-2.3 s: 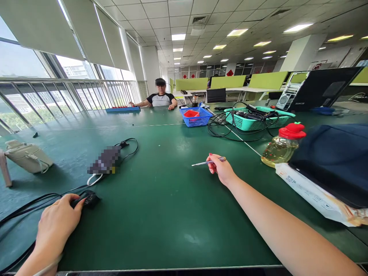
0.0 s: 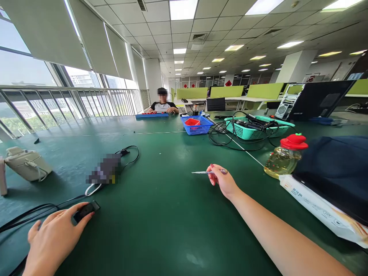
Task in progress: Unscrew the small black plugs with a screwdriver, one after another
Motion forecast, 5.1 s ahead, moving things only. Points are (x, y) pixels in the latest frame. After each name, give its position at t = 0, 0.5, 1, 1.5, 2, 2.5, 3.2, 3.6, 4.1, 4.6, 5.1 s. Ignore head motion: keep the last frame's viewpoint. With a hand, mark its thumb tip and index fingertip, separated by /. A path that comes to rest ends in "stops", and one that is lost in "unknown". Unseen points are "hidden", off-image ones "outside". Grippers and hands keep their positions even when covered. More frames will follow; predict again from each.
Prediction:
slim clear-handled screwdriver: (210, 172) (196, 179) (202, 182) (202, 191) (199, 199) (197, 199) (197, 199) (199, 197) (199, 197) (202, 195) (203, 194)
small black plug: (124, 203) (183, 186) (187, 182) stops
right hand: (210, 164)/(208, 174) (193, 185)/(190, 181) (197, 181)/(198, 187) (195, 193)/(198, 197) (193, 198)/(197, 202) (191, 197)/(196, 202) (190, 197)/(195, 202) (192, 195)/(197, 201) (193, 194)/(198, 200) (195, 192)/(200, 198) (196, 190)/(200, 196)

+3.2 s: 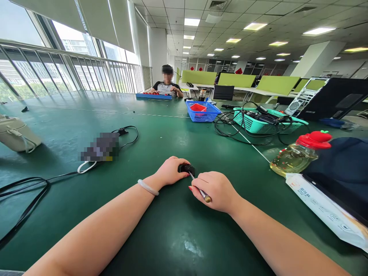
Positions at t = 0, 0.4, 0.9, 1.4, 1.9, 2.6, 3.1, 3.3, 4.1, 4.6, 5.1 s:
slim clear-handled screwdriver: (200, 188) (202, 187) (203, 187) (206, 185) (207, 183) (202, 190) (202, 187) (201, 187) (207, 166) (214, 163) (210, 167)
right hand: (192, 185)/(197, 191) (195, 184)/(199, 190) (197, 183)/(201, 189) (198, 180)/(202, 188) (200, 178)/(203, 185) (195, 186)/(198, 192) (196, 183)/(199, 189) (196, 183)/(199, 189) (202, 170)/(200, 168) (215, 155)/(211, 167) (206, 162)/(206, 172)

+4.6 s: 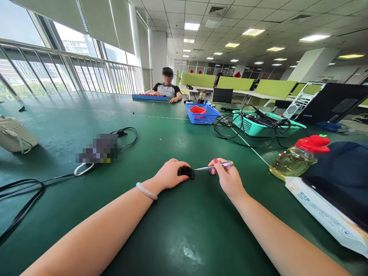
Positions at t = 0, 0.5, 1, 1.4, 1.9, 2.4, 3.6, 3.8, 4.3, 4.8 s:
slim clear-handled screwdriver: (214, 166) (209, 170) (209, 176) (201, 184) (202, 184) (208, 177) (231, 164) (234, 162) (225, 166) (227, 165)
small black plug: (186, 172) (186, 174) (187, 174) (188, 174) (189, 175) (189, 175) (188, 173) (188, 173) (188, 176) (192, 179)
small black plug insert: hidden hidden hidden hidden hidden hidden (214, 169) (214, 169) (198, 176) hidden
left hand: (188, 177)/(191, 169) (189, 178)/(192, 169) (189, 179)/(191, 169) (191, 180)/(192, 170) (191, 181)/(193, 169) (191, 180)/(193, 170) (182, 167)/(184, 167) (191, 172)/(193, 164) (194, 181)/(197, 169) (197, 184)/(200, 180)
right hand: (214, 158)/(210, 170) (205, 165)/(206, 175) (204, 176)/(202, 177) (196, 183)/(194, 184) (194, 181)/(197, 188) (203, 173)/(201, 180) unknown

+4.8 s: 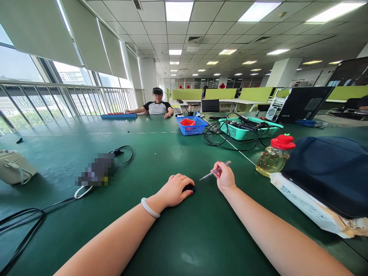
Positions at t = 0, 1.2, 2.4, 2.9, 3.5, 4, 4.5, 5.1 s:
small black plug: (187, 188) (68, 215) (87, 209) (90, 206) (92, 201) (81, 201) (82, 203) (89, 203)
left hand: (192, 192)/(194, 188) (71, 203)/(76, 196) (82, 204)/(85, 205) unknown

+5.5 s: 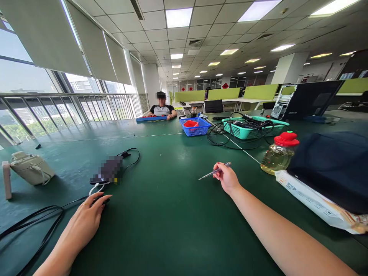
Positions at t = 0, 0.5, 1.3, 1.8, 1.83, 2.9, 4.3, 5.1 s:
slim clear-handled screwdriver: (215, 171) (215, 171) (215, 172) (213, 172) (213, 172) (209, 166) (205, 171) (205, 170)
small black plug: (103, 201) (104, 202) (102, 203) (101, 206) (100, 206) (187, 178) (186, 181) (191, 187)
left hand: (103, 205)/(110, 196) (102, 204)/(109, 195) (102, 202)/(104, 191) (104, 203)/(102, 192) (105, 203)/(101, 192) (188, 182)/(189, 171) (188, 183)/(188, 177) (194, 191)/(193, 183)
right hand: (216, 161)/(216, 170) (215, 162)/(216, 170) (215, 162)/(215, 170) (213, 163)/(213, 171) (213, 163)/(213, 171) (207, 166)/(206, 168) (204, 166)/(204, 171) (204, 167)/(210, 157)

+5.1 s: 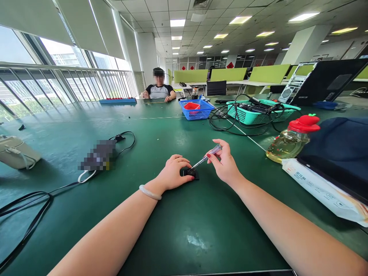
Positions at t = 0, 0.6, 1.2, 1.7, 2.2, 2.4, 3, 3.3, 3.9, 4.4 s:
right hand: (207, 153)/(213, 142) (210, 155)/(213, 141) (218, 146)/(214, 138) (217, 145)/(216, 136) (217, 145)/(216, 140) (214, 147)/(214, 143) (219, 146)/(217, 142) stops

